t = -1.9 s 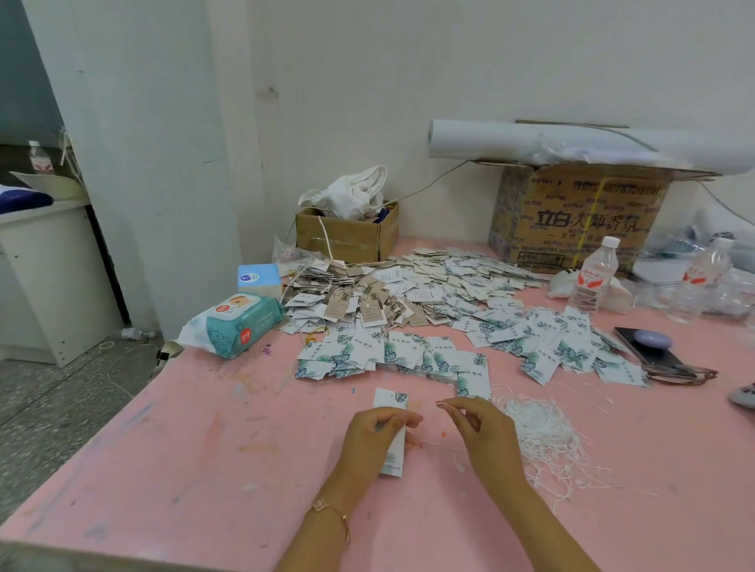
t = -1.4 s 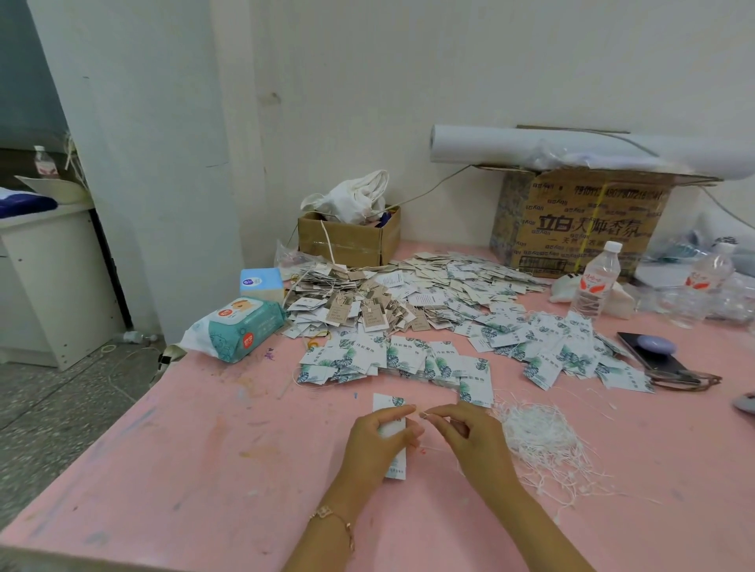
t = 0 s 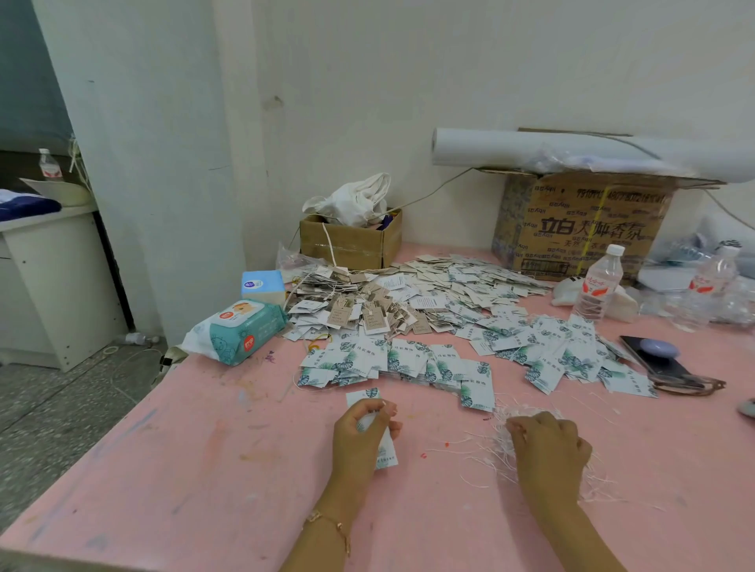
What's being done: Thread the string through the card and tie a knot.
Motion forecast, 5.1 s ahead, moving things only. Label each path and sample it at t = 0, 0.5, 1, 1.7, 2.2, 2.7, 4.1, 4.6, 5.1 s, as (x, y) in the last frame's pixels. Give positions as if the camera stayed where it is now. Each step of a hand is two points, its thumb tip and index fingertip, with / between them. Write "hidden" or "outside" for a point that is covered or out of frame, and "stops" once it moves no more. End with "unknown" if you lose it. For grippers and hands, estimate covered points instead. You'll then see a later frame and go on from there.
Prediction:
small stack of white leaf-print tags: (373, 428) (378, 431) (382, 431) (394, 439) (409, 453) (412, 457) (413, 462) (405, 469) (438, 515)
thin white tag string: (393, 410) (403, 416) (402, 414) (414, 419) (427, 417) (427, 423) (444, 426) (426, 430) (422, 436)
left hand: (395, 409)/(391, 410) (404, 417)/(402, 422) (402, 412)/(402, 422) (398, 425)/(407, 396) (418, 431)/(430, 412) (420, 434)/(434, 414) (414, 432)/(428, 422) (411, 438)/(417, 433) (415, 429)/(410, 426)
right hand: (513, 423)/(511, 415) (396, 439)/(388, 408) (400, 423)/(400, 413) (420, 427)/(414, 420) (429, 422)/(431, 420) (427, 428)/(430, 429) (431, 426)/(444, 433) (417, 431)/(428, 436) (421, 436)/(420, 439)

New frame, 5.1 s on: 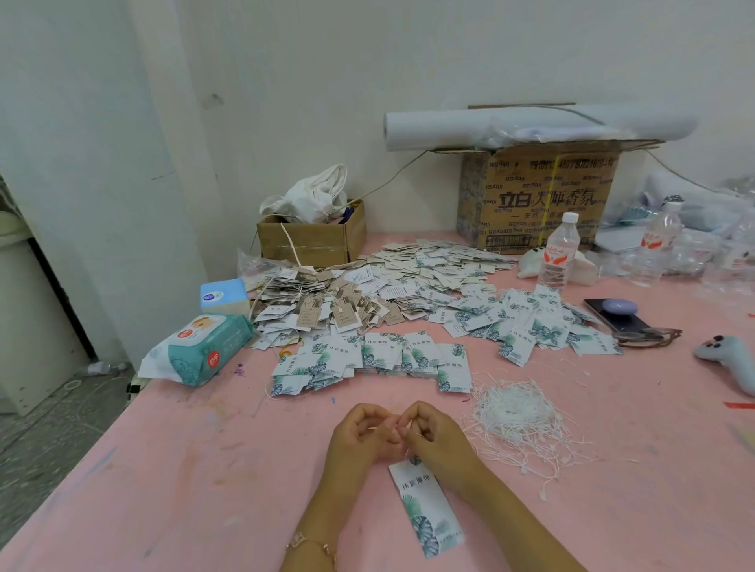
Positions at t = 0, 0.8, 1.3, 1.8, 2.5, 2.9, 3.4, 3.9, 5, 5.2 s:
small stack of white leaf-print tags: (426, 506) (425, 490) (431, 488) (427, 486) (410, 447) (392, 403) (402, 415) (407, 423) (405, 459) (403, 450)
thin white tag string: (402, 429) (429, 418) (435, 420) (430, 423) (427, 409) (408, 376) (417, 370) (426, 390) (410, 409) (414, 408)
left hand: (394, 423)/(390, 421) (440, 471)/(408, 438) (436, 462)/(396, 430) (418, 458)/(393, 438) (400, 422)/(389, 412) (402, 392)/(403, 377) (417, 382)/(413, 380) (424, 384)/(415, 392) (405, 409)/(413, 410) (396, 423)/(406, 408)
right hand: (401, 429)/(401, 432) (438, 408)/(428, 403) (450, 406)/(434, 398) (445, 409)/(430, 404) (442, 414)/(428, 403) (422, 389)/(412, 380) (423, 370)/(417, 367) (429, 374)/(425, 368) (414, 406)/(412, 404) (417, 408)/(417, 408)

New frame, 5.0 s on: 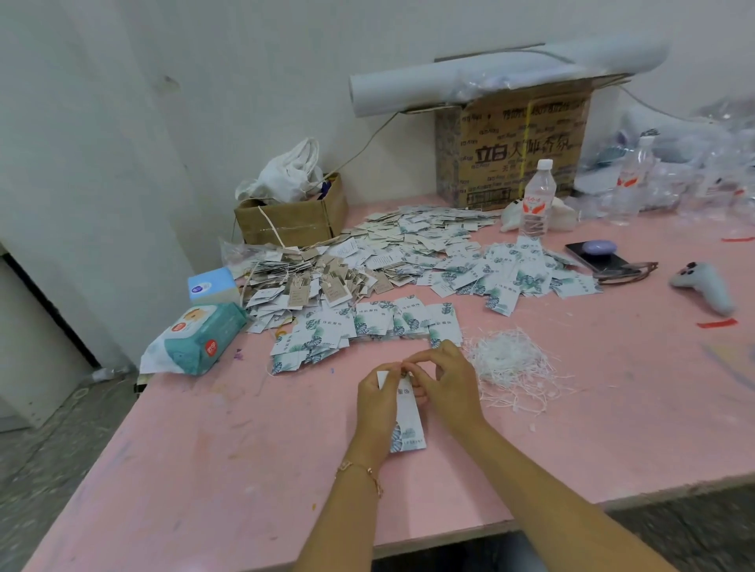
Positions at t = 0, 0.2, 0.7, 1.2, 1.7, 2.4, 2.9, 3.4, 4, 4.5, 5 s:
small stack of white leaf-print tags: (405, 413) (402, 406) (407, 401) (407, 401) (409, 401) (407, 397) (409, 399) (410, 396) (412, 400) (411, 401) (418, 410)
thin white tag string: (403, 368) (408, 367) (412, 363) (409, 367) (412, 363) (411, 362) (412, 363) (415, 360) (424, 359) (437, 365) (432, 362)
left hand: (399, 368)/(407, 368) (392, 383)/(400, 367) (409, 379)/(417, 361) (405, 379)/(414, 365) (411, 373)/(416, 353) (407, 374)/(408, 357) (412, 374)/(415, 361) (406, 371)/(419, 358) (412, 372)/(424, 364) (407, 368)/(421, 361) (417, 382)/(424, 374)
right hand: (407, 365)/(405, 363) (410, 366)/(410, 366) (414, 363)/(417, 364) (416, 365)/(409, 365) (413, 366)/(413, 368) (415, 363)/(420, 367) (414, 370)/(415, 372) (417, 363)/(418, 365) (420, 362)/(423, 354) (422, 365)/(426, 370) (420, 369)/(426, 374)

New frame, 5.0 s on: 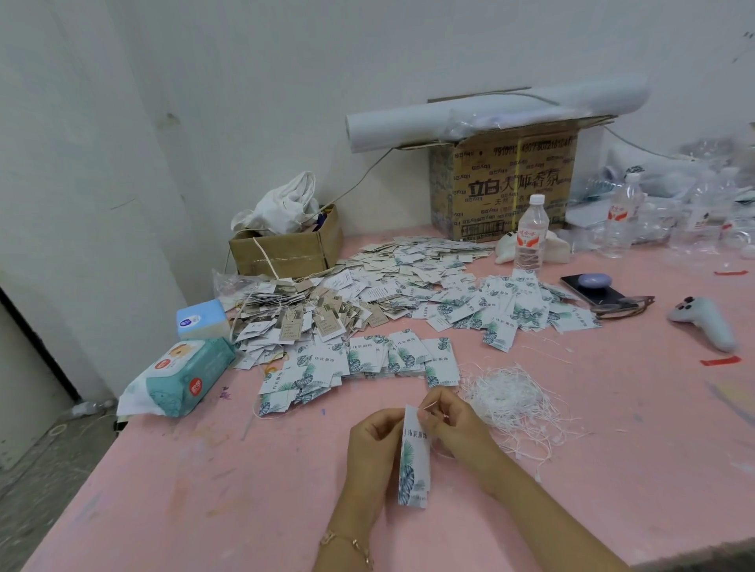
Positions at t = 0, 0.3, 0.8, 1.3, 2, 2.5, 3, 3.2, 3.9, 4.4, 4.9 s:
small stack of white leaf-print tags: (414, 458) (413, 453) (385, 452) (402, 479) (411, 492) (412, 495) (413, 496) (412, 496) (410, 497) (411, 497) (389, 476)
thin white tag string: (428, 405) (421, 407) (400, 413) (404, 418) (413, 422) (416, 422) (417, 421) (416, 422) (413, 429) (416, 437) (367, 430)
left hand: (414, 426)/(421, 417) (406, 421)/(412, 417) (350, 409)/(354, 418) (384, 405)/(386, 405) (410, 412)/(408, 412) (416, 416)/(416, 414) (418, 416)/(416, 415) (417, 416)/(416, 415) (420, 419)/(414, 420) (419, 422)/(416, 422) (345, 401)/(352, 408)
right hand: (416, 412)/(423, 417) (411, 412)/(417, 412) (436, 406)/(426, 403) (428, 411)/(433, 402) (424, 412)/(422, 404) (414, 416)/(420, 417) (417, 417)/(419, 411) (415, 417)/(420, 419) (416, 414)/(420, 420) (416, 414)/(421, 422) (381, 457)/(377, 421)

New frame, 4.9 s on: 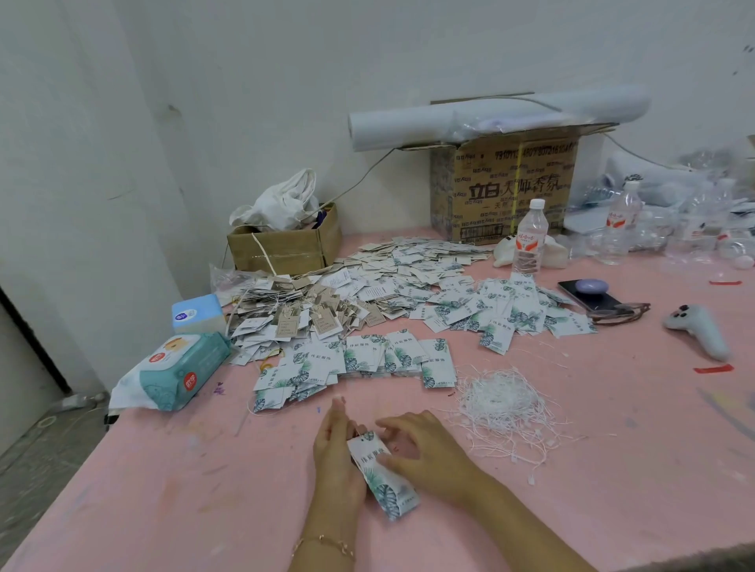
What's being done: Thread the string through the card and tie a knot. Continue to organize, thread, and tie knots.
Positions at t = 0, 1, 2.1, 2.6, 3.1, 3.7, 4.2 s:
small stack of white leaf-print tags: (383, 475) (457, 367) (490, 333) stops
white leaf-print tag: hidden hidden (434, 358) (420, 352) (362, 416) (357, 422) (358, 425)
left hand: (341, 399)/(348, 406) (338, 409)/(346, 402) (345, 416)/(350, 402) (350, 399)/(374, 394) (362, 412)/(356, 388) (354, 415)/(351, 393) (349, 414)/(360, 400)
right hand: (376, 457)/(373, 420) (467, 355)/(465, 358) (437, 381)/(434, 377) (437, 380)/(414, 369) (383, 370)/(372, 370) (365, 371)/(362, 366) (385, 392)/(379, 387)

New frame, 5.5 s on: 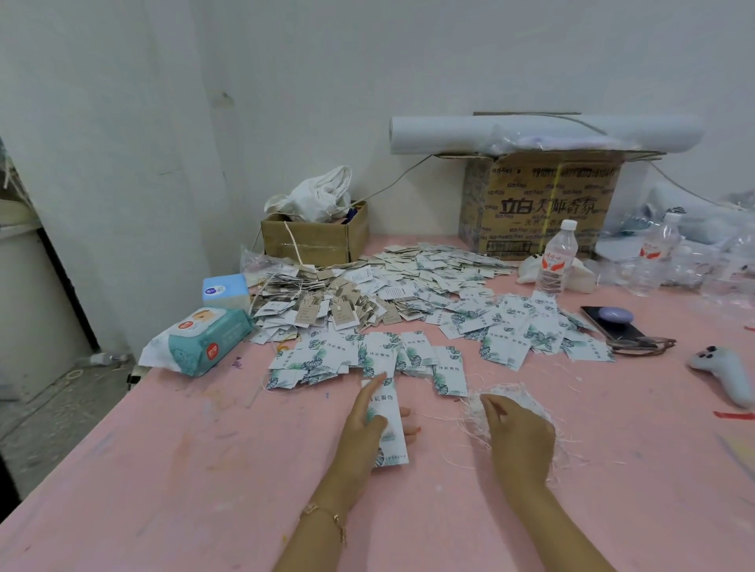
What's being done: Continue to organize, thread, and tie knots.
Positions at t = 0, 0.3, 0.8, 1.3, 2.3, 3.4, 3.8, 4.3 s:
white leaf-print tag: (387, 423) (387, 426) (385, 425) (383, 426) (371, 420) (386, 431) (399, 413) (402, 416)
white leaf-print tag: (385, 420) (386, 422) (384, 422) (382, 424) (370, 418) (385, 430) (398, 411) (401, 413)
thin white tag string: (483, 400) (486, 384) (404, 406) (405, 411) (391, 401) (414, 393) (403, 382) (405, 385)
left hand: (384, 425)/(390, 376) (382, 425)/(409, 402) (409, 411)/(412, 401) (406, 414)/(408, 403) (385, 402)/(391, 398) (389, 412)/(396, 392) (396, 395)/(409, 381) (402, 395)/(402, 383)
right hand: (486, 399)/(482, 400) (490, 369)/(487, 371) (404, 408)/(404, 413) (406, 413)/(403, 421) (485, 390)/(481, 381) (415, 392)/(417, 390) (406, 386)/(405, 378) (417, 386)/(413, 382)

